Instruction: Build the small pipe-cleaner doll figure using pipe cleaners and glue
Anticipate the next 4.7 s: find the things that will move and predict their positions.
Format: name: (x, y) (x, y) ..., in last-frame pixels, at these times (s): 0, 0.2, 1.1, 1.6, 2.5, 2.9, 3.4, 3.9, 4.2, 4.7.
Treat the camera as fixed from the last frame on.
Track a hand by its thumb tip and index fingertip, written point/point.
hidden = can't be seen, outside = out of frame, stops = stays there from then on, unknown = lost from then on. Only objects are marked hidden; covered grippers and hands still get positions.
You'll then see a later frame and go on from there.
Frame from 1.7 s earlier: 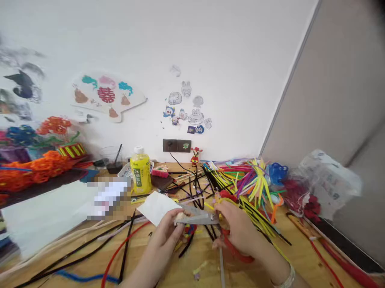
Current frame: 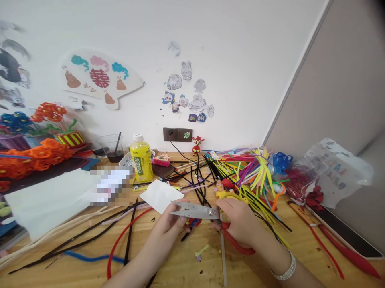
small multicolored pipe-cleaner doll: (191, 220) (191, 217) (188, 217) (190, 219) (191, 217) (190, 217) (190, 217) (193, 222) (193, 226) (196, 233)
scissors with red and yellow handles: (215, 214) (215, 211) (212, 211) (214, 213) (213, 212) (217, 203) (232, 189) (249, 185) (251, 190) (251, 196)
left hand: (190, 212)/(191, 206) (192, 213)/(192, 205) (192, 214)/(188, 206) (191, 217)/(188, 206) (193, 214)/(189, 206) (189, 209)/(189, 205) (184, 209)/(189, 204) (195, 220)/(193, 210) (197, 222)/(198, 209) (202, 229)/(203, 218)
right hand: (212, 223)/(215, 210) (213, 218)/(218, 214) (210, 224)/(213, 203) (209, 229)/(212, 206) (210, 220)/(217, 216) (213, 209)/(219, 203) (234, 193)/(238, 192) (252, 189)/(252, 182) (255, 192)/(254, 189) (212, 220)/(209, 221)

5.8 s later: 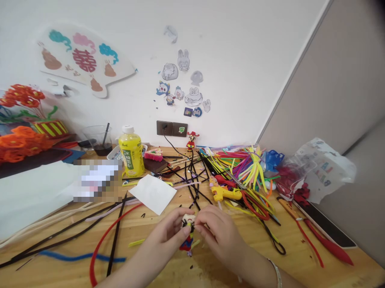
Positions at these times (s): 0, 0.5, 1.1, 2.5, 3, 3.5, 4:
small multicolored pipe-cleaner doll: (188, 231) (188, 227) (185, 222) (184, 228) (182, 228) (176, 211) (168, 204)
scissors with red and yellow handles: (245, 193) (245, 193) (245, 193) (245, 193) (245, 193) (245, 192) (252, 169)
left hand: (196, 226)/(196, 216) (195, 228)/(196, 219) (193, 228)/(193, 216) (196, 240)/(192, 227) (196, 235)/(190, 230) (186, 214)/(181, 205) (179, 205)/(172, 196)
right hand: (198, 225)/(195, 230) (198, 225)/(196, 223) (200, 220)/(195, 218) (198, 233)/(197, 238) (196, 230)/(195, 237) (249, 197)/(247, 189) (246, 177)/(253, 166)

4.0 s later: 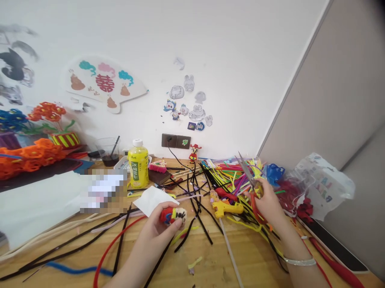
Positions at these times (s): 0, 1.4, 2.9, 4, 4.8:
small multicolored pipe-cleaner doll: (174, 216) (174, 218) (175, 223) (184, 228) (185, 229)
scissors with red and yellow handles: (253, 183) (209, 221) (238, 195) (251, 206) (251, 206)
left hand: (184, 218)/(177, 209) (185, 223)/(179, 212) (186, 220)/(176, 217) (192, 227)/(183, 224) (193, 228)/(182, 224)
right hand: (248, 191)/(254, 180) (208, 242)/(208, 216) (235, 195)/(234, 193) (195, 240)/(191, 225) (198, 236)/(193, 226)

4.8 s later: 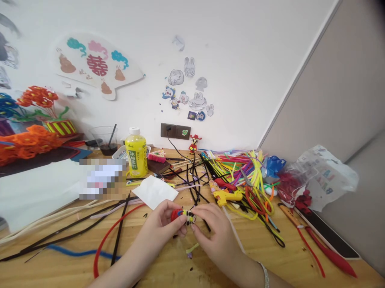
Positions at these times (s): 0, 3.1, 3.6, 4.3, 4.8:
small multicolored pipe-cleaner doll: (183, 217) (171, 206) (182, 205) (161, 190) (160, 192)
left hand: (191, 216)/(180, 212) (173, 195)/(171, 198) (185, 212)/(185, 202) (160, 187)/(164, 187) (161, 188)/(163, 188)
right hand: (196, 224)/(190, 214) (202, 265)/(192, 239) (186, 217)/(186, 206) (226, 187)/(224, 188) (233, 184)/(230, 186)

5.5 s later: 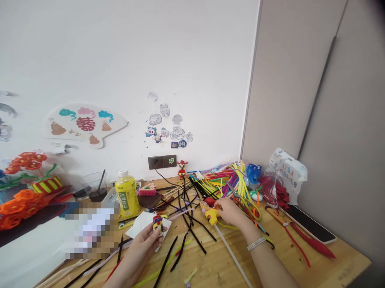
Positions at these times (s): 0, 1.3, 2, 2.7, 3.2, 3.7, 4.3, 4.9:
small multicolored pipe-cleaner doll: (159, 223) (155, 228) (158, 228) (164, 237) (174, 236) (177, 237) stops
cream-colored lighter: hidden hidden (215, 212) (206, 201) (191, 231) (193, 237) stops
left hand: (163, 229)/(165, 226) (158, 225)/(157, 223) (158, 224)/(158, 223) (164, 227)/(169, 228) (180, 247)/(176, 225) stops
right hand: (221, 209)/(215, 208) (227, 201)/(224, 203) (218, 216)/(220, 217) (206, 206)/(202, 203) (190, 229)/(198, 239) (190, 237)/(200, 245) stops

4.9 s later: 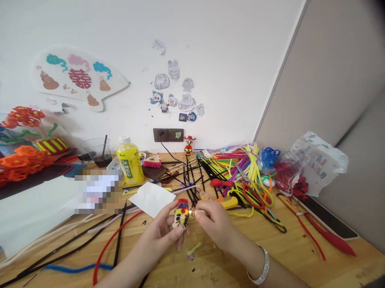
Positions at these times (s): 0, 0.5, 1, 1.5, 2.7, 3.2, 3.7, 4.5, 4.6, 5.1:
cream-colored lighter: (196, 213) (200, 210) (197, 211) (199, 202) (199, 212) (198, 212) (198, 213) (201, 211) (203, 208) (197, 224)
left hand: (184, 226)/(182, 199) (183, 232)/(178, 207) (179, 218)/(179, 202) (188, 226)/(193, 212) (184, 221)/(174, 213) (186, 221)/(175, 215) (186, 221)/(176, 215) (181, 216)/(176, 213) (179, 213)/(177, 211) (176, 209)/(179, 210)
right hand: (196, 212)/(206, 223) (196, 210)/(203, 221) (187, 218)/(190, 219) (196, 204)/(197, 212) (196, 213)/(202, 221) (196, 212)/(200, 221) (196, 215)/(199, 219) (196, 212)/(201, 216) (198, 209)/(202, 215) (186, 226)/(186, 217)

